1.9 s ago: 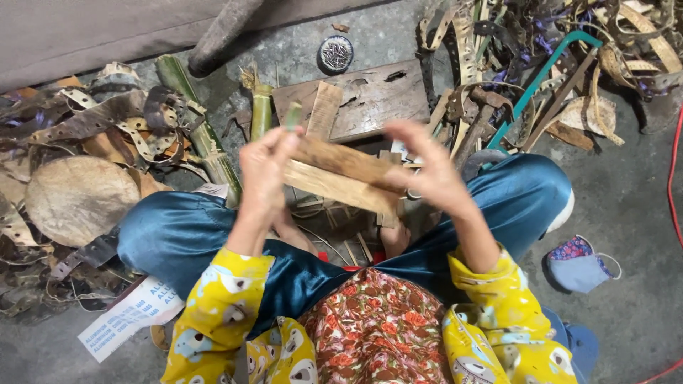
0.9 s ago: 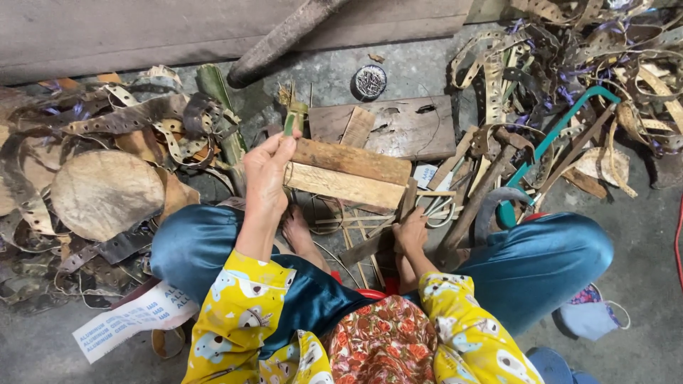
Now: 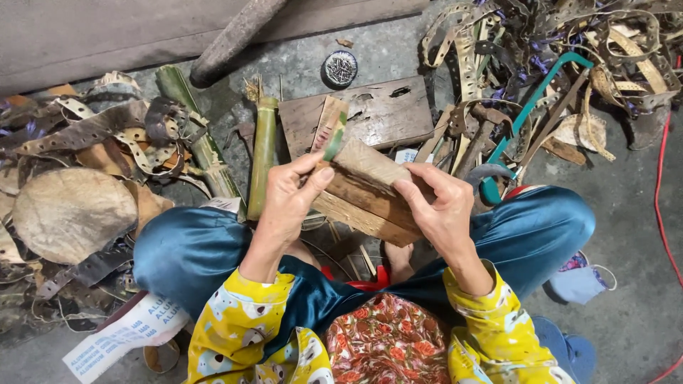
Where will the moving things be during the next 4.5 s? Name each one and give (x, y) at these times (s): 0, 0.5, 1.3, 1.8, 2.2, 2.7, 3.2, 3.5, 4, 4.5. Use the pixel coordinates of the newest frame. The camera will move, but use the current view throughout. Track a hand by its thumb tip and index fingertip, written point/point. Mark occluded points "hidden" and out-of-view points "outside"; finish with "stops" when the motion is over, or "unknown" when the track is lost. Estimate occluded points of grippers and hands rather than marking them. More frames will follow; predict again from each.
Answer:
bamboo hoop with wooden slats wired on: (363, 205) (360, 204) (361, 207) (365, 212) (372, 221) (377, 229) (367, 224) (404, 228) (407, 220) (404, 213)
pale grey-brown wooden slat: (376, 167) (349, 166) (388, 186) (402, 193) (420, 204) (427, 213) (407, 193) (461, 213) (452, 199) (436, 185)
left hand: (336, 169)/(335, 149) (341, 171)/(342, 152) (368, 204)/(360, 192) (381, 209)/(371, 199) (363, 200)/(363, 202) (371, 208)/(371, 210) (363, 193)/(364, 197) (373, 192)/(379, 203) (352, 193)/(356, 211) (358, 190)/(355, 208)
right hand: (398, 179)/(401, 171) (384, 175)/(385, 170) (395, 198)/(389, 199) (405, 206)/(397, 203) (428, 166)/(398, 162) (443, 144)/(428, 159) (403, 206)/(385, 212) (387, 239)/(371, 230) (374, 251)/(362, 240) (376, 256)/(359, 242)

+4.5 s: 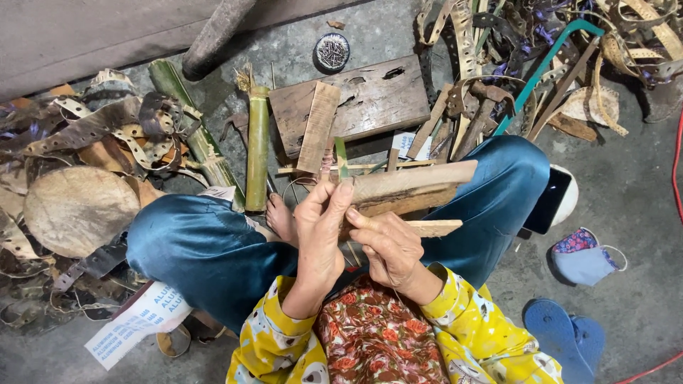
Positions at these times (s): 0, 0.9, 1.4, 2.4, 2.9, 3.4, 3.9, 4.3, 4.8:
bamboo hoop with wooden slats wired on: (395, 205) (386, 179) (388, 169) (376, 158) (378, 157) (390, 131) (382, 110) (380, 104) (402, 86)
pale grey-brown wooden slat: (411, 179) (397, 145) (395, 124) (381, 114) (381, 110) (396, 72) (352, 61) (336, 61) (346, 61)
left hand: (349, 182)/(346, 201) (328, 146)/(332, 170) (316, 138)/(321, 161) (301, 137)/(307, 157) (300, 134)/(299, 142) (310, 108)/(317, 129) (297, 120)/(316, 115) (293, 126)/(317, 124) (314, 145)/(306, 142)
right hand: (364, 250)/(348, 236) (337, 240)/(332, 218) (347, 249)/(329, 220) (350, 236)/(325, 220) (355, 232)/(331, 217) (372, 218)/(345, 198) (374, 200)/(349, 203) (378, 194)/(352, 187) (412, 187)/(390, 189)

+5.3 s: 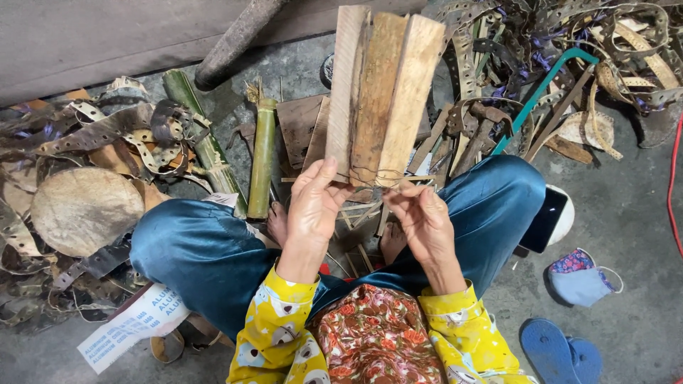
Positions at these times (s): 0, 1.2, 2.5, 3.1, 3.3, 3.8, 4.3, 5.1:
bamboo hoop with wooden slats wired on: (393, 101) (362, 151) (357, 225) (337, 250) (335, 250) (333, 250) (333, 249) (334, 244)
pale grey-brown wooden slat: (344, 93) (372, 112) (400, 237) (371, 241) (366, 242) (365, 242) (371, 254) (367, 241)
left hand: (332, 157)/(337, 158) (346, 149)/(345, 144) (389, 179)/(408, 133) (355, 197)/(356, 177) (343, 207)/(349, 179) (334, 194)/(340, 178) (333, 193)/(341, 179) (321, 181)/(335, 172)
right hand: (429, 190)/(405, 195) (399, 290)/(379, 272) (352, 203)/(352, 188) (334, 209)/(334, 207) (329, 207)/(331, 208) (331, 209)/(339, 201) (343, 207)/(342, 194) (357, 203)/(352, 186)

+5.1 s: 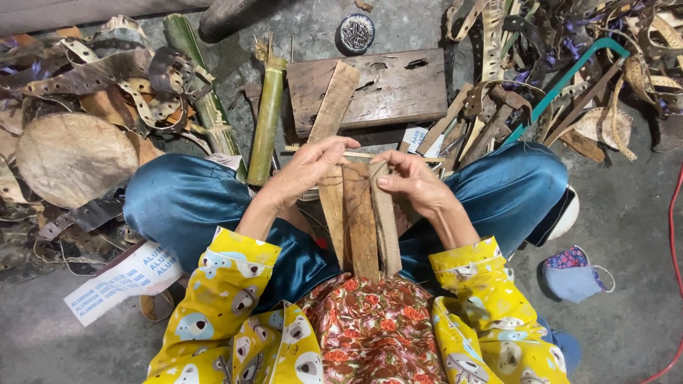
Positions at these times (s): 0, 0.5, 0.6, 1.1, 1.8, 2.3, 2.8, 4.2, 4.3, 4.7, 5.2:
bamboo hoop with wooden slats wired on: (350, 219) (370, 185) (371, 184) (364, 183) (341, 139) (332, 138) (331, 141) (334, 119) (333, 118) (339, 125) (340, 132)
pale grey-brown wooden slat: (385, 219) (405, 169) (406, 168) (398, 190) (365, 148) (364, 158) (360, 157) (368, 125) (370, 124) (367, 140) (367, 148)
left hand: (346, 151)/(359, 144) (375, 211)/(370, 182) (377, 212)/(373, 189) (373, 200)/(360, 169) (357, 131)/(344, 116) (350, 133)/(339, 120) (350, 133)/(338, 121) (344, 133)/(328, 118) (343, 132)/(326, 119) (351, 140)/(333, 120) (333, 137)/(305, 112)
right hand: (377, 179)/(372, 161) (409, 150)/(408, 134) (412, 149)/(410, 135) (402, 148)/(401, 134) (374, 116)/(378, 102) (371, 119)/(372, 110) (369, 117)/(371, 108) (364, 122)/(363, 118) (366, 123)/(366, 119) (375, 119)/(375, 115) (378, 119)/(380, 109)

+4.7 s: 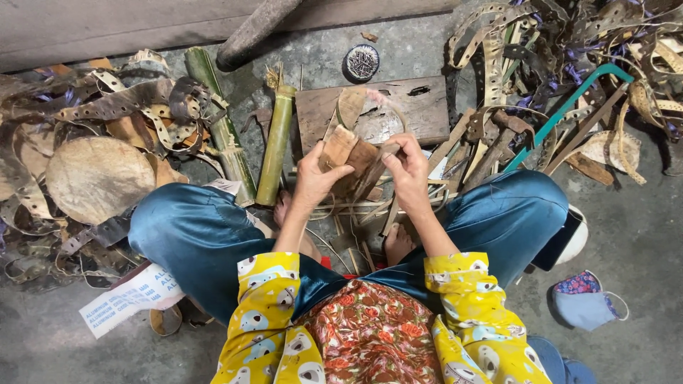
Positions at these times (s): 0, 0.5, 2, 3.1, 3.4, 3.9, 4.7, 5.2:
bamboo hoop with wooden slats wired on: (348, 156) (349, 162) (316, 158) (330, 157) (351, 167) (349, 173) (366, 178) (359, 178)
pale grey-brown wooden slat: (375, 171) (375, 177) (323, 202) (327, 194) (332, 211) (340, 213) (351, 215) (348, 216)
left hand: (359, 170)/(342, 151) (342, 166)/(315, 143) (370, 178)/(374, 160) (385, 172)/(383, 156) (395, 202)/(386, 168) (400, 204)/(399, 180) (411, 222)/(410, 195) (410, 220)/(407, 194)
right hand: (383, 152)/(383, 147) (387, 149)/(389, 140) (392, 169)/(398, 144) (608, 118)/(544, 120) (543, 22)/(512, 48) (410, 164)/(406, 170) (447, 197)/(456, 181) (440, 198)/(441, 191)

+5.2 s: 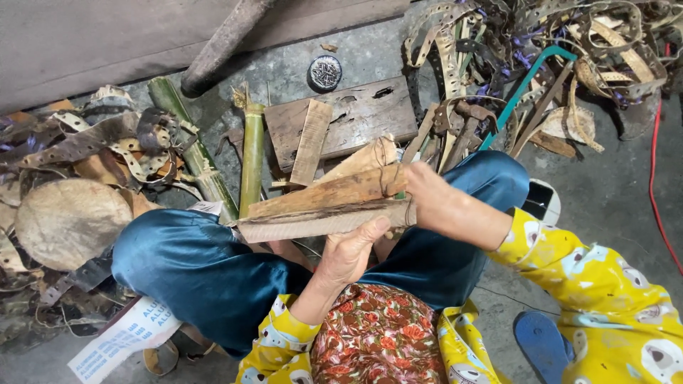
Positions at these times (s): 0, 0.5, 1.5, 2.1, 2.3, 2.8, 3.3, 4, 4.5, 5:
bamboo hoop with wooden slats wired on: (331, 183) (322, 179) (311, 147) (294, 147) (307, 149) (319, 154) (296, 152) (326, 162) (310, 144) (310, 144)
pale grey-brown wooden slat: (326, 222) (313, 218) (290, 185) (265, 181) (280, 176) (297, 182) (270, 181) (305, 185) (287, 182) (293, 182)
left hand: (385, 217)/(380, 193) (375, 207)/(371, 187) (330, 155)/(318, 139) (304, 153)/(300, 140) (314, 155)/(312, 139) (327, 168)/(332, 156) (296, 159)/(302, 151) (340, 175)/(343, 160) (305, 161)/(315, 146) (307, 163)/(318, 145)
right hand: (416, 193)/(416, 186) (407, 178)/(406, 177) (627, 118)/(634, 112) (525, 321)/(514, 308) (631, 295)/(619, 270) (531, 107)/(506, 86) (544, 113)/(514, 95) (406, 109)/(380, 102) (347, 199)/(351, 151) (375, 185)/(378, 165)

